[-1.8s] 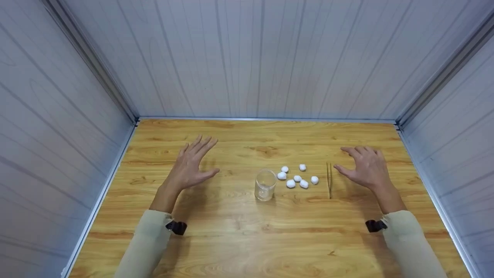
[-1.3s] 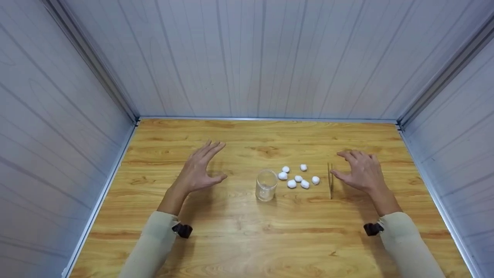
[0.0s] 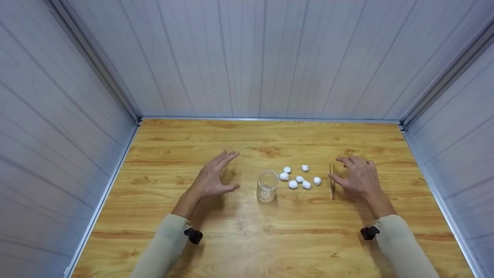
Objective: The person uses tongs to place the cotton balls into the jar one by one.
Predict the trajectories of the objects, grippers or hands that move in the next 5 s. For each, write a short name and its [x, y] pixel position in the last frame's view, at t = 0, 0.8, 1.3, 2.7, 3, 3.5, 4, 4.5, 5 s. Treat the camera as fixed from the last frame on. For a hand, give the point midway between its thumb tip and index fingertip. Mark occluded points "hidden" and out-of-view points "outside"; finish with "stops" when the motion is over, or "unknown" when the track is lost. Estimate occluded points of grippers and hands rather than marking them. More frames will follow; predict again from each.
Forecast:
left hand: [236, 168] [246, 176] [251, 180] [262, 185] stops
right hand: [331, 166] [329, 171] stops

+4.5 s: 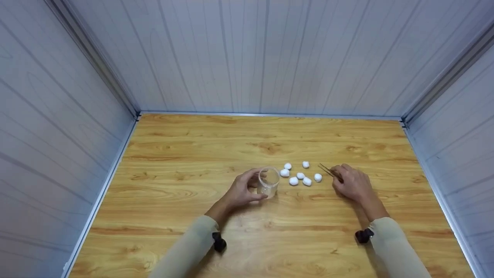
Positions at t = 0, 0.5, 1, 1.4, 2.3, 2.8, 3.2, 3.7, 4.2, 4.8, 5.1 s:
metal tweezers: [333, 173] [333, 173] [333, 172] [334, 172] [337, 165] [334, 166] [333, 166] [327, 166] [322, 165] stops
right hand: [330, 173] [330, 172] [331, 170] [331, 171] [334, 166] [331, 165] [328, 165] [322, 164] [317, 164] stops

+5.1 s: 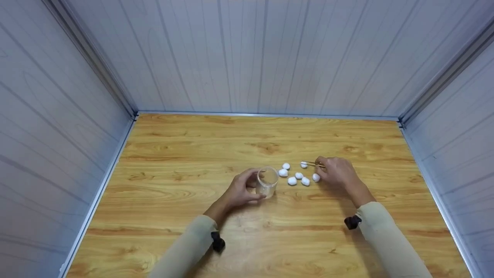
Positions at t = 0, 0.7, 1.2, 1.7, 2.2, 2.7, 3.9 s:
metal tweezers: [319, 165] [318, 165] [319, 164] [321, 161] [321, 161] [315, 160] [305, 160]
white cotton ball: [304, 164] [305, 165] [305, 164] [305, 159] [305, 159] [300, 158] [289, 158]
right hand: [314, 165] [314, 166] [314, 165] [316, 160] [317, 161] [312, 160] [303, 161]

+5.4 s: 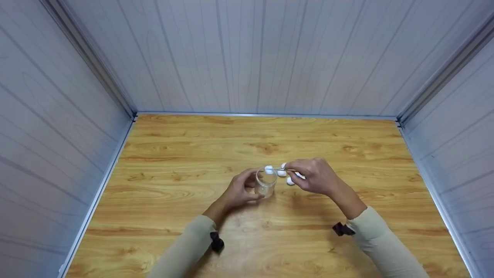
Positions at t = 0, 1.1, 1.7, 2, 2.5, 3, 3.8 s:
metal tweezers: [286, 170] [285, 171] [285, 169] [290, 168] [298, 165] [306, 162] [311, 164]
white cotton ball: [269, 170] [268, 172] [269, 191] stops
right hand: [284, 169] [285, 171] [285, 169] [288, 168] [295, 165] [302, 162] [306, 164]

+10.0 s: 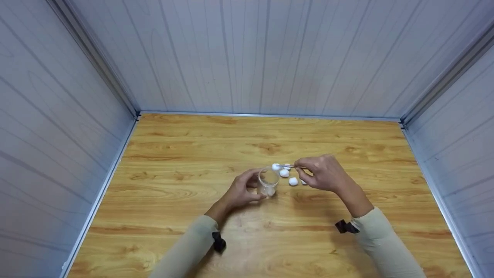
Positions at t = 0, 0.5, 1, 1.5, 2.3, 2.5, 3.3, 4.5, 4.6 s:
metal tweezers: [293, 166] [289, 168] [289, 170] [290, 169] [300, 165] [302, 163] [313, 162] [306, 168] [305, 168]
white cotton ball: [276, 167] [271, 169] [269, 176] [266, 184] stops
right hand: [293, 167] [289, 168] [289, 170] [289, 169] [296, 165] [299, 164] [310, 162] [304, 167] [303, 168]

